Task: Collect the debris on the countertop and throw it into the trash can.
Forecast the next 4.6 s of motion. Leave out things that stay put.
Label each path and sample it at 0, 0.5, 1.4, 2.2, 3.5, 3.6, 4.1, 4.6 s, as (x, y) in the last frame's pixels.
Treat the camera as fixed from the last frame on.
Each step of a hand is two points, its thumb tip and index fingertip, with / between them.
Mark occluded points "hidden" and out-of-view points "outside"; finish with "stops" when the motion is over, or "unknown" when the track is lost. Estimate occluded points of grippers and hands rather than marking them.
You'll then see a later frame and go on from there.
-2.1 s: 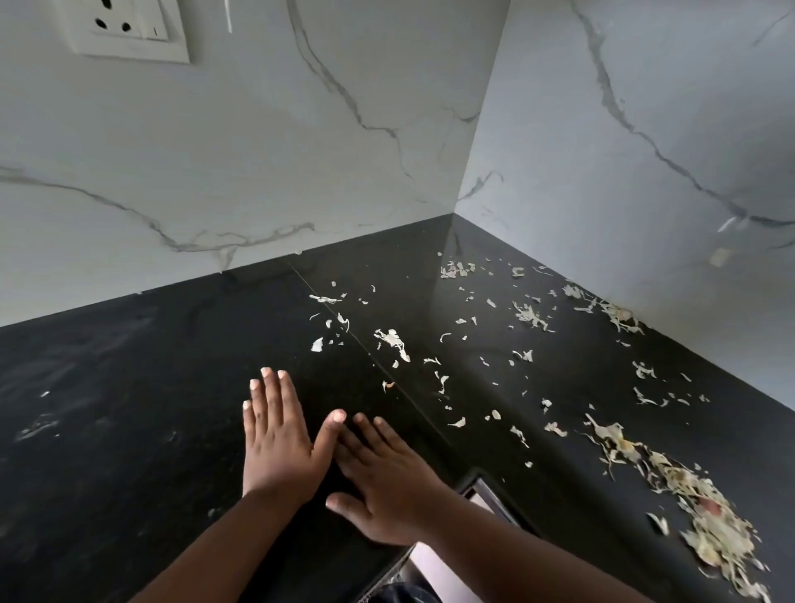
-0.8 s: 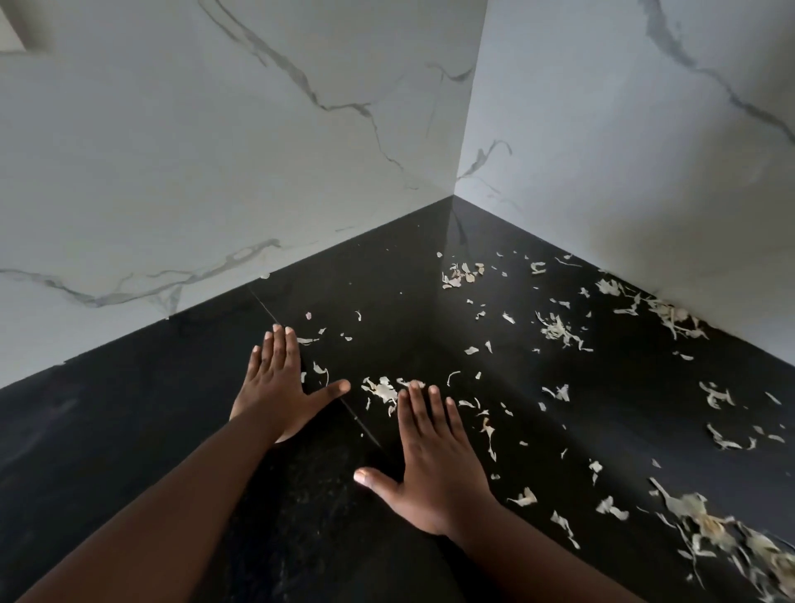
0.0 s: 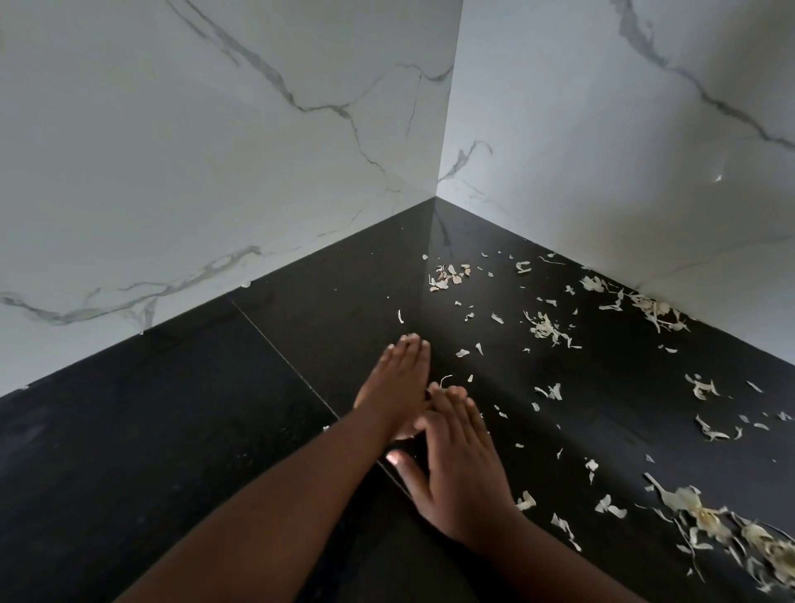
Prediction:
pale garlic and onion peels: (547, 410) (565, 420) (727, 528) (791, 554) (576, 328) (580, 335) (563, 343) (588, 304)
left hand: (428, 377)/(417, 333) (313, 367)/(295, 342) (524, 454)/(468, 370) (567, 419)/(512, 349) (566, 342)/(540, 299) (586, 354)/(566, 315) (438, 242)/(411, 225) (495, 256)/(491, 243)
right hand: (396, 454)/(418, 425) (333, 490)/(347, 430) (509, 487)/(550, 425) (594, 452)/(620, 398) (541, 361)/(558, 374) (548, 381)/(570, 384) (408, 277)/(416, 245) (478, 268)/(494, 242)

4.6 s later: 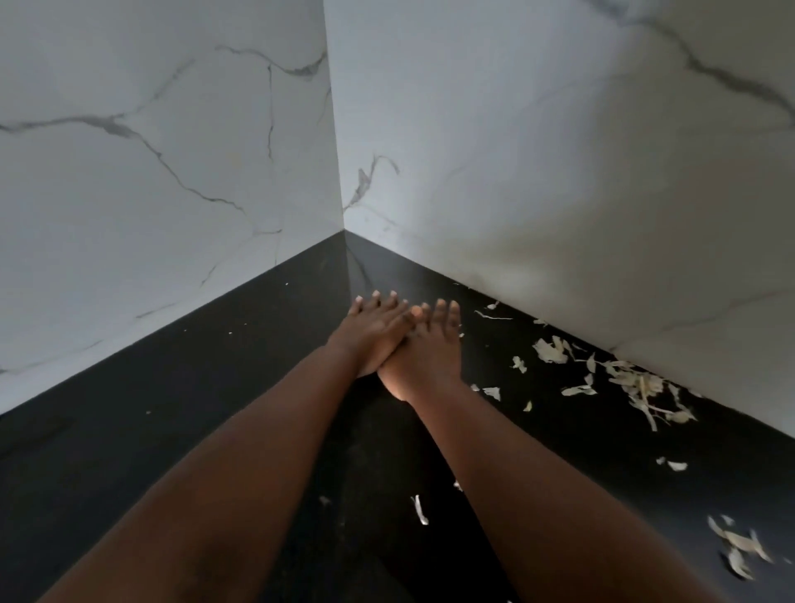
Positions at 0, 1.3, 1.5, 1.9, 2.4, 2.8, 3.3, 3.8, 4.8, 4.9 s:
pale garlic and onion peels: (547, 385) outside outside outside outside outside outside (510, 600) outside outside
left hand: (410, 319)/(408, 296) outside outside unknown

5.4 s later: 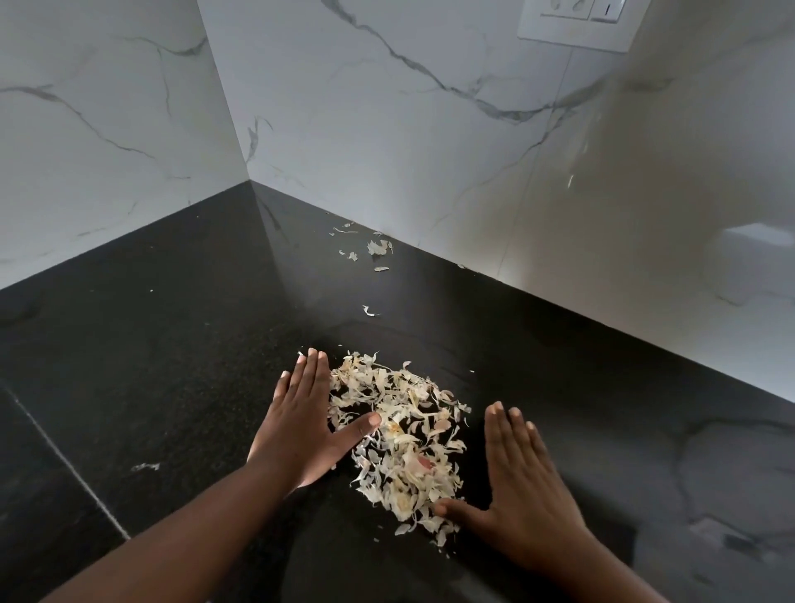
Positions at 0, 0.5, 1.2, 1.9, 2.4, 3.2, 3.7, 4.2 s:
pale garlic and onion peels: (400, 441) (396, 431) (396, 431) (396, 431) (391, 435) (393, 443) (412, 464) (402, 463)
left hand: (377, 416)/(319, 347) (302, 347)/(253, 303) (308, 275)/(280, 245) (306, 274)/(281, 246) (307, 274)/(282, 247) (308, 274)/(282, 248) (300, 285)/(297, 265) (312, 500)/(348, 420)
right hand: (440, 503)/(501, 402) (379, 306)/(382, 275) (323, 253)/(321, 223) (360, 267)/(355, 241) (347, 331)/(331, 291) (368, 358)/(354, 321) (336, 370)/(333, 364) (332, 468)/(336, 440)

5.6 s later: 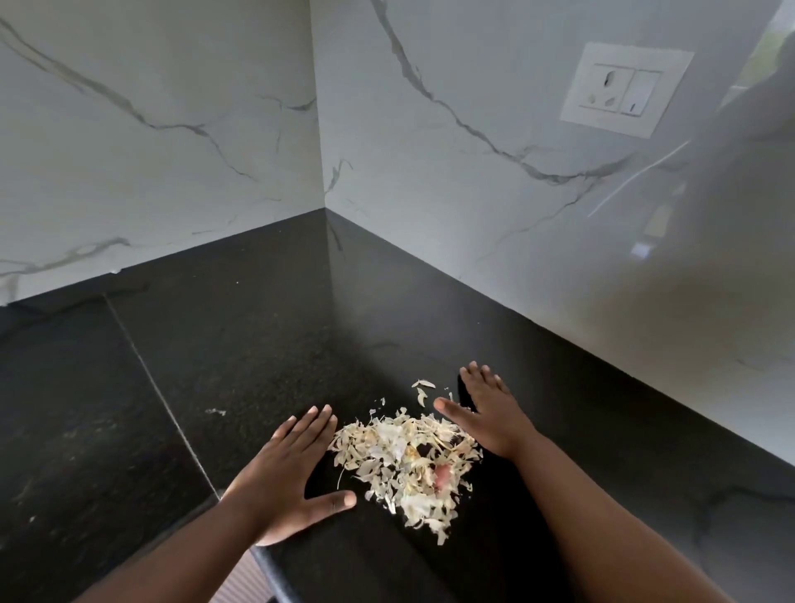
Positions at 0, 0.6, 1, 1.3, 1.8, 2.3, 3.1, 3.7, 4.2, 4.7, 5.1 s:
pale garlic and onion peels: (410, 464) (406, 467) (401, 478) (399, 475) (384, 477) (373, 489) (357, 486) (391, 487) (397, 489) (397, 492) (393, 476)
left hand: (356, 493)/(335, 407) (358, 494)/(338, 408) (359, 493)/(337, 407) (358, 493)/(337, 408) (353, 493)/(332, 407) (350, 501)/(327, 407) (335, 517)/(320, 403) (393, 473)/(360, 397) (396, 495)/(367, 399) (397, 499)/(368, 401) (425, 506)/(403, 412)
right hand: (437, 400)/(464, 364) (402, 416)/(401, 378) (391, 443)/(381, 402) (442, 455)/(451, 403) (380, 397)/(403, 380) (350, 440)/(366, 443) (357, 467)/(375, 450) (351, 530)/(450, 439) (381, 563)/(446, 427) (390, 554)/(446, 418) (364, 532)/(405, 410)

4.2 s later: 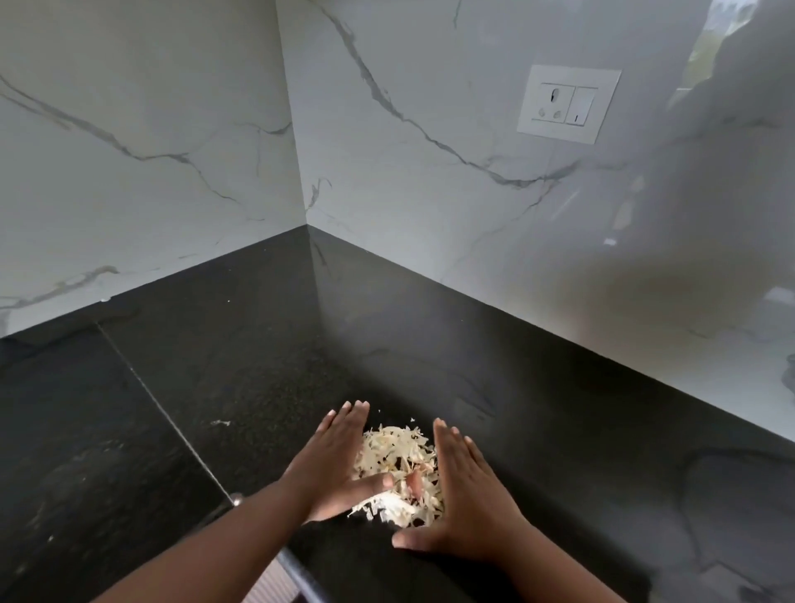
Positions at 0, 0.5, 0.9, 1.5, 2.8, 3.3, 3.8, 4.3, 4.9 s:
pale garlic and onion peels: (400, 474) (400, 475) (395, 462) (406, 492) (392, 493) (385, 491) (368, 504) (364, 506) (353, 500)
left hand: (400, 478)/(365, 395) (401, 478)/(366, 397) (427, 480)/(399, 405) (451, 513)/(399, 427) (424, 506)/(395, 437) (411, 499)/(392, 436) (339, 439)/(369, 431) (325, 442)/(340, 417) (307, 435)/(336, 417)
right hand: (392, 539)/(440, 413) (399, 529)/(439, 404) (373, 514)/(401, 402) (373, 537)/(400, 428) (355, 550)/(392, 435) (348, 512)/(380, 434) (329, 535)/(379, 445) (368, 487)/(415, 446) (311, 539)/(370, 443)

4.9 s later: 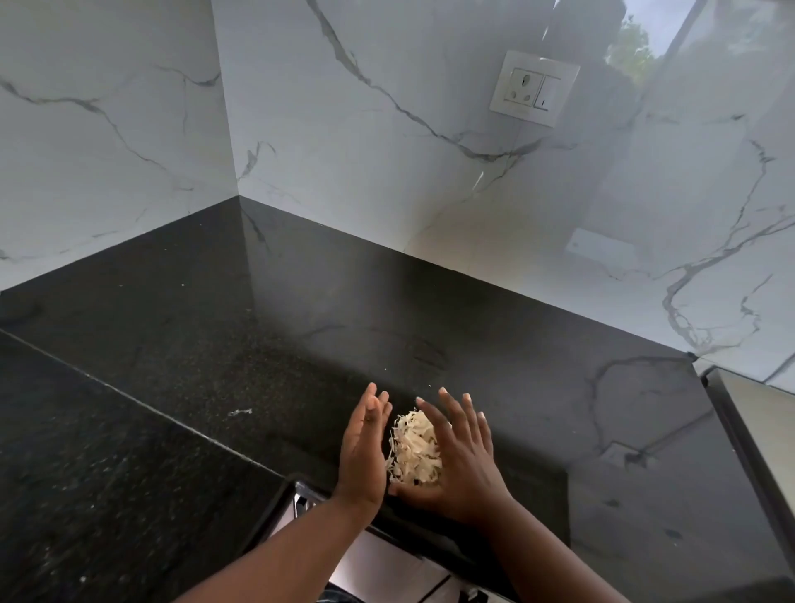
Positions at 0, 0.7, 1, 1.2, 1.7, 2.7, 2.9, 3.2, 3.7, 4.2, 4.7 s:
pale garlic and onion peels: (417, 448) (409, 444) (421, 449) (414, 449) (392, 444) (402, 546) outside outside outside outside outside
left hand: (379, 396)/(380, 380) (363, 399)/(346, 388) (384, 400)/(351, 384) (351, 400)/(362, 382) (332, 543)/(374, 558) (363, 554)/(407, 570) (358, 574)/(399, 558) outside outside outside (315, 593)/(333, 595)
right hand: (390, 490)/(417, 397) (383, 471)/(373, 414) (384, 471)/(373, 423) (389, 468)/(383, 438) (375, 447)/(382, 431) (366, 491)/(379, 518) outside/(318, 588) outside outside outside outside

